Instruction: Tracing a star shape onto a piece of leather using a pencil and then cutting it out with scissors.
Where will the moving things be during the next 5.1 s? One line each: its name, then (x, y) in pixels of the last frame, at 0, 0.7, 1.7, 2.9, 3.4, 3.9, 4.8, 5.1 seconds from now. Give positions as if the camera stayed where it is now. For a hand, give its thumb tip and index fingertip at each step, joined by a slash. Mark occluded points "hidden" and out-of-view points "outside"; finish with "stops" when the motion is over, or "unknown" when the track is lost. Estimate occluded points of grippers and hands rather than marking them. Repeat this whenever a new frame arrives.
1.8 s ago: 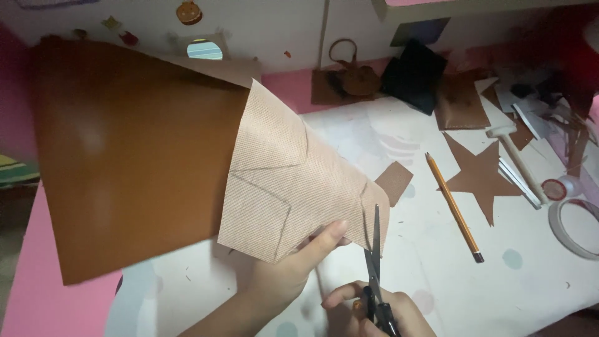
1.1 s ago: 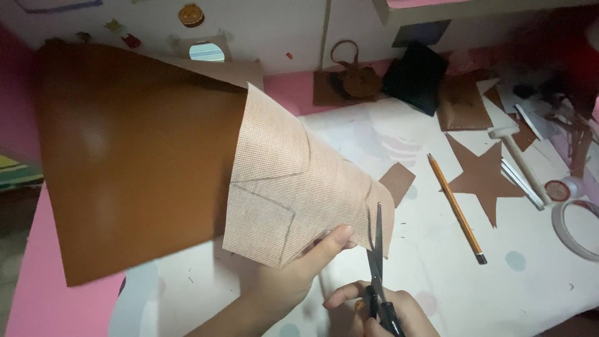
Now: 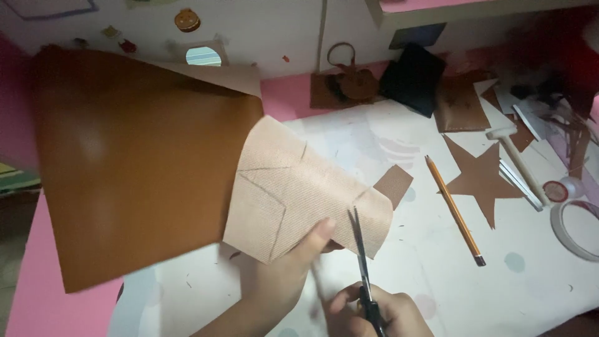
leather piece with traced star outline: (303, 197) (302, 201) (307, 200) (341, 202) (337, 217) (347, 215) (361, 223) (365, 225)
scissors with black and orange handles: (365, 281) (365, 280) (369, 273) (394, 261) (389, 277) (393, 273) (406, 266) (408, 266)
left hand: (327, 221)/(330, 226) (336, 225)/(345, 247) (340, 230)/(336, 240) (283, 277)/(299, 207) (324, 223)/(326, 198) (330, 225)/(324, 207) (347, 237)/(348, 222) (351, 240)/(352, 224)
right hand: (344, 316)/(338, 322) (377, 313)/(321, 323) (362, 312)/(334, 320) (395, 298)/(372, 304) (393, 317)/(377, 317) (412, 322)/(352, 315) (411, 294)/(378, 292) (413, 293)/(385, 296)

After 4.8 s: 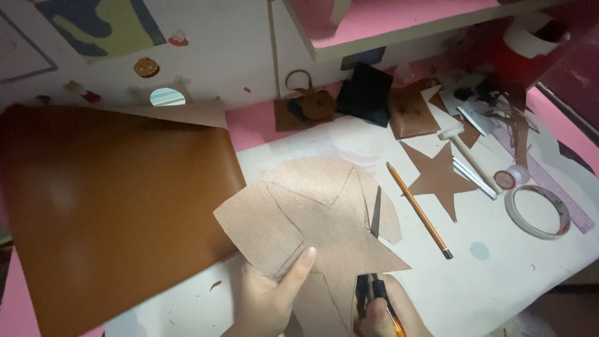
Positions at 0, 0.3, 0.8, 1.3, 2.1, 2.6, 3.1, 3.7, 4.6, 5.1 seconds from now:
leather piece with traced star outline: (322, 236) (325, 237) (324, 238) (323, 236) (325, 237) (329, 242) stops
scissors with black and orange handles: (373, 270) (374, 270) (372, 271) (370, 266) (375, 248) (377, 243) (379, 243) (379, 240) (381, 245) (384, 243)
left hand: (310, 250)/(311, 237) (313, 253)/(314, 237) (313, 253)/(315, 238) (312, 252)/(313, 234) (314, 254)/(313, 243) (318, 261)/(317, 241) (318, 259)/(321, 240) stops
right hand: (377, 295)/(353, 299) (379, 295)/(359, 302) (381, 299)/(356, 302) (370, 293)/(357, 288) (373, 267)/(365, 271) (367, 273)/(365, 280) (358, 272)/(357, 299) (387, 282)/(365, 302) (399, 269)/(362, 309) (373, 260)/(370, 300)

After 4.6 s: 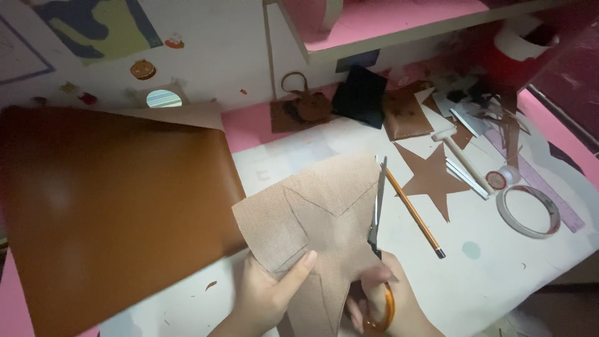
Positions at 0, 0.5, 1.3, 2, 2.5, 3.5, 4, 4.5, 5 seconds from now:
leather piece with traced star outline: (325, 238) (327, 238) (321, 244) (283, 203) (273, 196) (278, 201) (276, 201) (272, 207) (276, 209)
scissors with black and orange handles: (374, 240) (378, 238) (438, 205) (402, 241) (367, 302) (353, 280) (351, 281) (345, 291) (345, 289)
left hand: (312, 253)/(318, 238) (314, 254)/(319, 237) (259, 212)/(293, 201) (287, 225)/(279, 201) (278, 219)/(266, 199) (288, 226)/(278, 208) (287, 225)/(274, 212) (297, 232)/(275, 211) (304, 244)/(281, 212)
right hand: (391, 262)/(356, 303) (367, 256)/(364, 294) (382, 225)/(393, 228) (360, 267)/(366, 247) (360, 334)/(343, 328) (358, 313)/(331, 306) (356, 321)/(335, 310) (350, 322)/(330, 317) (353, 316)/(328, 325)

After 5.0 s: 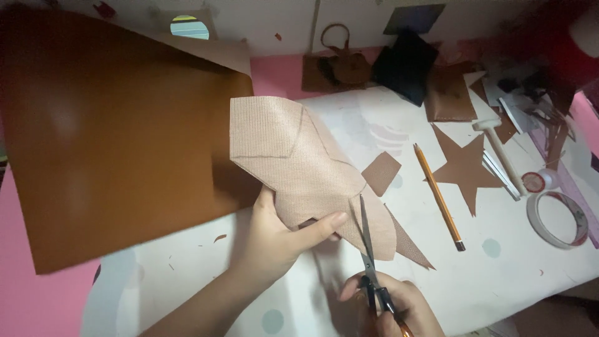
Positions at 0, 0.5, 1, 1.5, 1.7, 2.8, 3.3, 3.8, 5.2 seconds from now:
leather piece with traced star outline: (311, 176) (309, 175) (313, 179) (319, 185) (324, 186) (329, 195) (333, 198) (377, 182) (335, 240)
scissors with black and orange handles: (370, 271) (367, 270) (366, 268) (368, 268) (371, 270) (373, 265) (385, 254) (424, 256) (378, 265)
left hand: (340, 219)/(313, 180) (339, 216)/(314, 183) (343, 221)/(322, 196) (346, 227)/(329, 204) (350, 229)/(337, 221) (334, 208)/(331, 198) (344, 223)/(343, 221) (226, 162)/(258, 115) (334, 216)/(332, 157)
right hand: (382, 303)/(342, 304) (374, 311)/(341, 302) (373, 306)/(343, 297) (378, 305)/(346, 296) (384, 305)/(343, 297) (380, 293)/(353, 293) (415, 299)/(348, 291) (434, 276)/(386, 286) (384, 296)/(386, 298)

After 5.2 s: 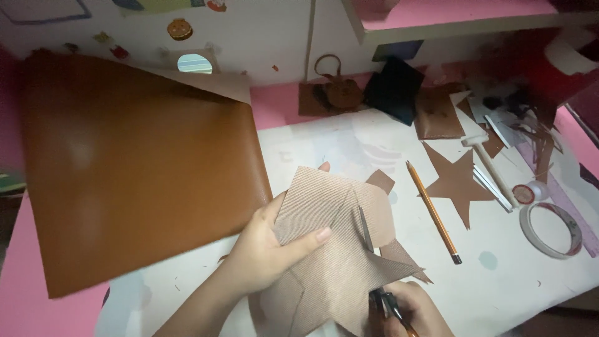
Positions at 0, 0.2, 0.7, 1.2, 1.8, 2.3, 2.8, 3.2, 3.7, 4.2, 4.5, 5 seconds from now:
leather piece with traced star outline: (329, 255) (331, 258) (331, 262) (328, 267) (338, 260) (334, 260) (339, 267) (339, 268) (341, 278) (342, 287) (335, 290) (304, 319)
scissors with black and orange handles: (376, 279) (378, 280) (380, 286) (385, 292) (380, 280) (378, 276) (381, 276) (379, 271) (387, 268) (392, 265) (395, 264) (384, 254)
left hand: (327, 232)/(325, 178) (330, 236)/(329, 180) (331, 241)/(336, 187) (336, 246)/(342, 189) (336, 236)/(329, 176) (337, 238)/(335, 184) (340, 246)/(342, 222) (340, 247)/(342, 223) (344, 256)/(347, 232) (347, 267)/(353, 247) (343, 267)/(352, 234) (326, 308)/(333, 279)
right hand: (382, 309)/(385, 312) (386, 310)/(385, 302) (373, 314)/(363, 329) (381, 321)/(375, 326) (384, 302)/(378, 325) (386, 315)/(365, 310) (401, 318)/(370, 278) (392, 315)/(350, 281) unknown

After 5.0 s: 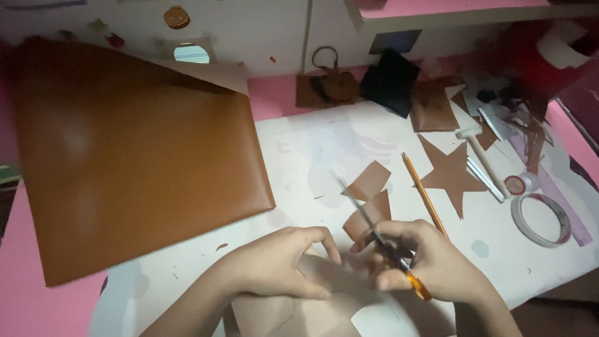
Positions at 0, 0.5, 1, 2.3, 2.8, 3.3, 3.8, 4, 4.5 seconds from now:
leather piece with traced star outline: (304, 304) (351, 182) (325, 183) (318, 172) (317, 172) (315, 172) (324, 178) (322, 178) (330, 188)
scissors with black and orange handles: (382, 242) (455, 202) (419, 236) (357, 271) stops
left hand: (326, 293)/(332, 266) (209, 156)/(295, 157) (315, 198)/(307, 189) (318, 205)/(305, 180) (317, 205)/(306, 185) (318, 205)/(305, 179) (328, 216)/(312, 188) (327, 216)/(311, 188) (333, 222)/(312, 208)
right hand: (369, 287)/(363, 257) (397, 215)/(392, 197) (371, 251)/(376, 251) (340, 309)/(338, 308) (345, 302)/(342, 306) (344, 300)/(348, 310) (354, 299)/(345, 308) (353, 302)/(349, 310) (352, 294)/(342, 302)

